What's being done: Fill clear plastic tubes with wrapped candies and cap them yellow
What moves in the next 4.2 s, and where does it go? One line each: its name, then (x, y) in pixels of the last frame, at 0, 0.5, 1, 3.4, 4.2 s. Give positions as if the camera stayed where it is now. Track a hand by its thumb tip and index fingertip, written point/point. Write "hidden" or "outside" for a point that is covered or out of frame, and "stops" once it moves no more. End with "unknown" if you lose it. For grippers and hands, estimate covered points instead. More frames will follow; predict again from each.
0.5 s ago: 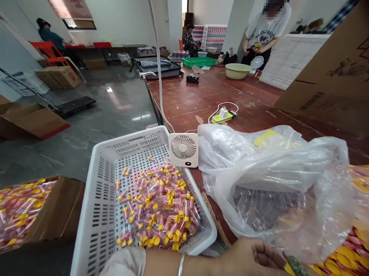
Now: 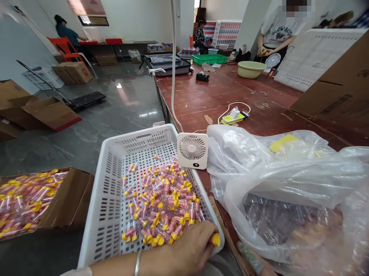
white plastic bag of clear tubes: (294, 192) (294, 192) (294, 192) (283, 192) (277, 171)
left hand: (217, 252)/(219, 242) (190, 225)/(194, 212) (170, 199)/(174, 187) (268, 111)/(256, 113) (308, 74)/(297, 74)

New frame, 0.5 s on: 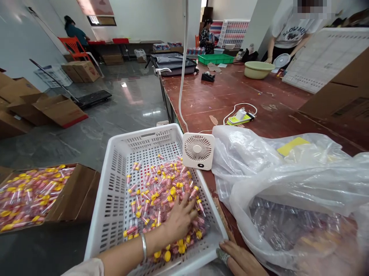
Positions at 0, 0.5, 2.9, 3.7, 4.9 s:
white plastic bag of clear tubes: (300, 199) (300, 199) (287, 195) (278, 172) (281, 173)
left hand: (193, 225)/(197, 212) (173, 198)/(177, 187) (276, 112)/(263, 115) (322, 75)/(308, 74) (270, 226)/(258, 206)
right hand: (223, 273)/(222, 262) outside/(240, 273) outside outside outside

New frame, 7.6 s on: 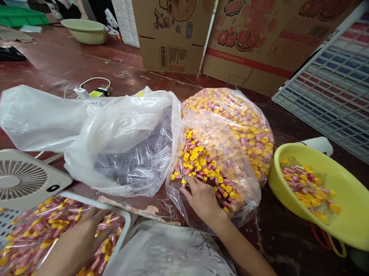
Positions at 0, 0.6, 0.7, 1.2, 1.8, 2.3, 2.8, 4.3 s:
clear plastic tube: hidden (176, 204) (175, 203) (179, 208) (183, 213) (180, 224) (172, 216) (175, 207)
wrapped candy with yellow cap: hidden (193, 196) (193, 200) (179, 224) (192, 198) (182, 210) (176, 206) (178, 196)
left hand: (116, 221)/(114, 214) (157, 170)/(165, 173) (156, 170)/(165, 173) (181, 189)/(185, 174) (193, 211)/(195, 203) (188, 214)/(186, 216) (177, 211)/(182, 198) (190, 200)/(192, 196)
right hand: (183, 188)/(186, 185) (197, 193)/(197, 188) (196, 194)/(194, 188) (176, 214)/(182, 217) (197, 195)/(195, 192) (186, 220)/(191, 194) (264, 175)/(266, 175) (198, 184)/(195, 182)

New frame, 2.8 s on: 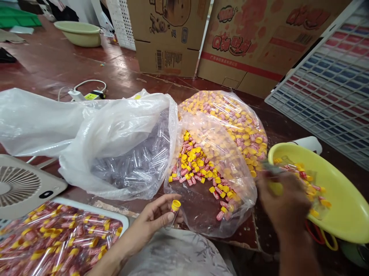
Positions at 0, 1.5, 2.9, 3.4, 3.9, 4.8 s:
clear plastic tube: (172, 218) (174, 209) (140, 219) (123, 225) hidden hidden
wrapped candy with yellow cap: (175, 207) (176, 198) (142, 211) (122, 213) hidden hidden
wrapped candy with yellow cap: hidden (193, 187) (152, 209) (136, 206) hidden hidden
clear plastic tube: hidden hidden (150, 218) (135, 221) hidden hidden
left hand: (176, 212)/(181, 200) (189, 201)/(191, 197) (157, 214)/(153, 212) (141, 209)/(145, 195) (97, 239)/(103, 229) (167, 212)/(167, 210)
right hand: (260, 174)/(262, 174) (196, 185)/(193, 182) (192, 181)/(190, 184) unknown

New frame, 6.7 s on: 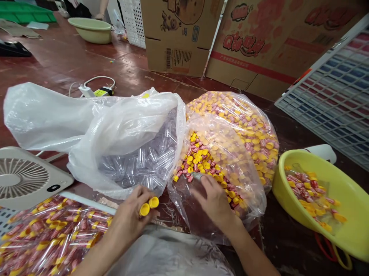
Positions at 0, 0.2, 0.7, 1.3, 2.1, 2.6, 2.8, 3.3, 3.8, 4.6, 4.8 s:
wrapped candy with yellow cap: (145, 209) (145, 210) (146, 213) (155, 212) hidden hidden hidden hidden hidden hidden hidden
clear plastic tube: (142, 216) (142, 217) (142, 219) (153, 222) hidden hidden hidden hidden hidden hidden hidden
wrapped candy with yellow cap: (154, 202) (151, 196) (156, 207) (165, 208) hidden hidden hidden hidden hidden hidden hidden
clear plastic tube: (151, 211) (152, 212) (153, 215) (163, 220) hidden hidden hidden hidden hidden hidden hidden
wrapped candy with yellow cap: hidden hidden (182, 178) (174, 206) hidden hidden hidden hidden hidden hidden hidden
clear plastic tube: hidden hidden (165, 206) (173, 220) hidden hidden hidden hidden hidden hidden hidden
wrapped candy with yellow cap: hidden hidden hidden hidden hidden (185, 191) (171, 199) (174, 206) (160, 177) (156, 200) (153, 199)
clear plastic tube: hidden hidden hidden hidden hidden (159, 187) (164, 211) (174, 220) (166, 217) (154, 212) (152, 211)
wrapped candy with yellow cap: hidden hidden hidden hidden hidden hidden hidden hidden (188, 181) (171, 200) (169, 201)
left hand: (155, 206)/(159, 202) (144, 193)/(154, 191) (163, 211)/(163, 207) (177, 214)/(170, 219) (104, 226)/(109, 223) (160, 191)/(162, 185) (167, 209)/(168, 201) (181, 211)/(177, 211) (158, 178)/(164, 169) (171, 203)/(171, 189) (171, 199)/(169, 182)
right hand: (187, 193)/(191, 182) (192, 174)/(192, 174) (182, 175)/(185, 177) (170, 224)/(173, 203) (191, 181)/(193, 179) (186, 194)/(190, 191) (175, 202)/(173, 195) (162, 235)/(173, 205) (187, 180)/(185, 179) (170, 213)/(170, 198) (156, 226)/(165, 199)

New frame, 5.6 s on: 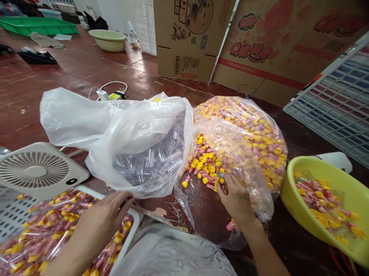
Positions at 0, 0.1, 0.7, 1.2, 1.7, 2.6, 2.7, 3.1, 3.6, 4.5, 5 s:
wrapped candy with yellow cap: (219, 182) (218, 183) (185, 196) (175, 201) (152, 194) (160, 206) (161, 205) (158, 200) (162, 182) (156, 205) hidden
clear plastic tube: hidden hidden (151, 187) (174, 214) (149, 203) (157, 213) (158, 212) (156, 208) (156, 212) (156, 218) hidden
wrapped candy with yellow cap: hidden hidden hidden hidden hidden (179, 197) (176, 198) (167, 200) (165, 176) (166, 205) hidden
clear plastic tube: hidden hidden hidden hidden hidden (173, 211) (174, 211) (165, 209) (164, 213) (163, 220) hidden
wrapped candy with yellow cap: hidden hidden hidden hidden hidden hidden hidden hidden (189, 187) (175, 203) hidden
left hand: (131, 201)/(133, 200) (144, 190)/(145, 192) (155, 194)/(159, 187) (176, 205)/(176, 187) (164, 195)/(164, 186) (178, 207)/(179, 204) (179, 206)/(178, 207) (174, 204)/(170, 198) (165, 180)/(165, 172) (176, 215)/(176, 210) (115, 222)/(117, 217)
right hand: (219, 181)/(219, 184) (217, 183)/(217, 187) (192, 199)/(190, 191) (173, 219)/(174, 202) (194, 199)/(193, 185) (183, 196)/(181, 192) (175, 209)/(177, 196) (174, 222)/(176, 194) (188, 187)/(189, 190) (164, 226)/(172, 201) (218, 199)/(214, 197)

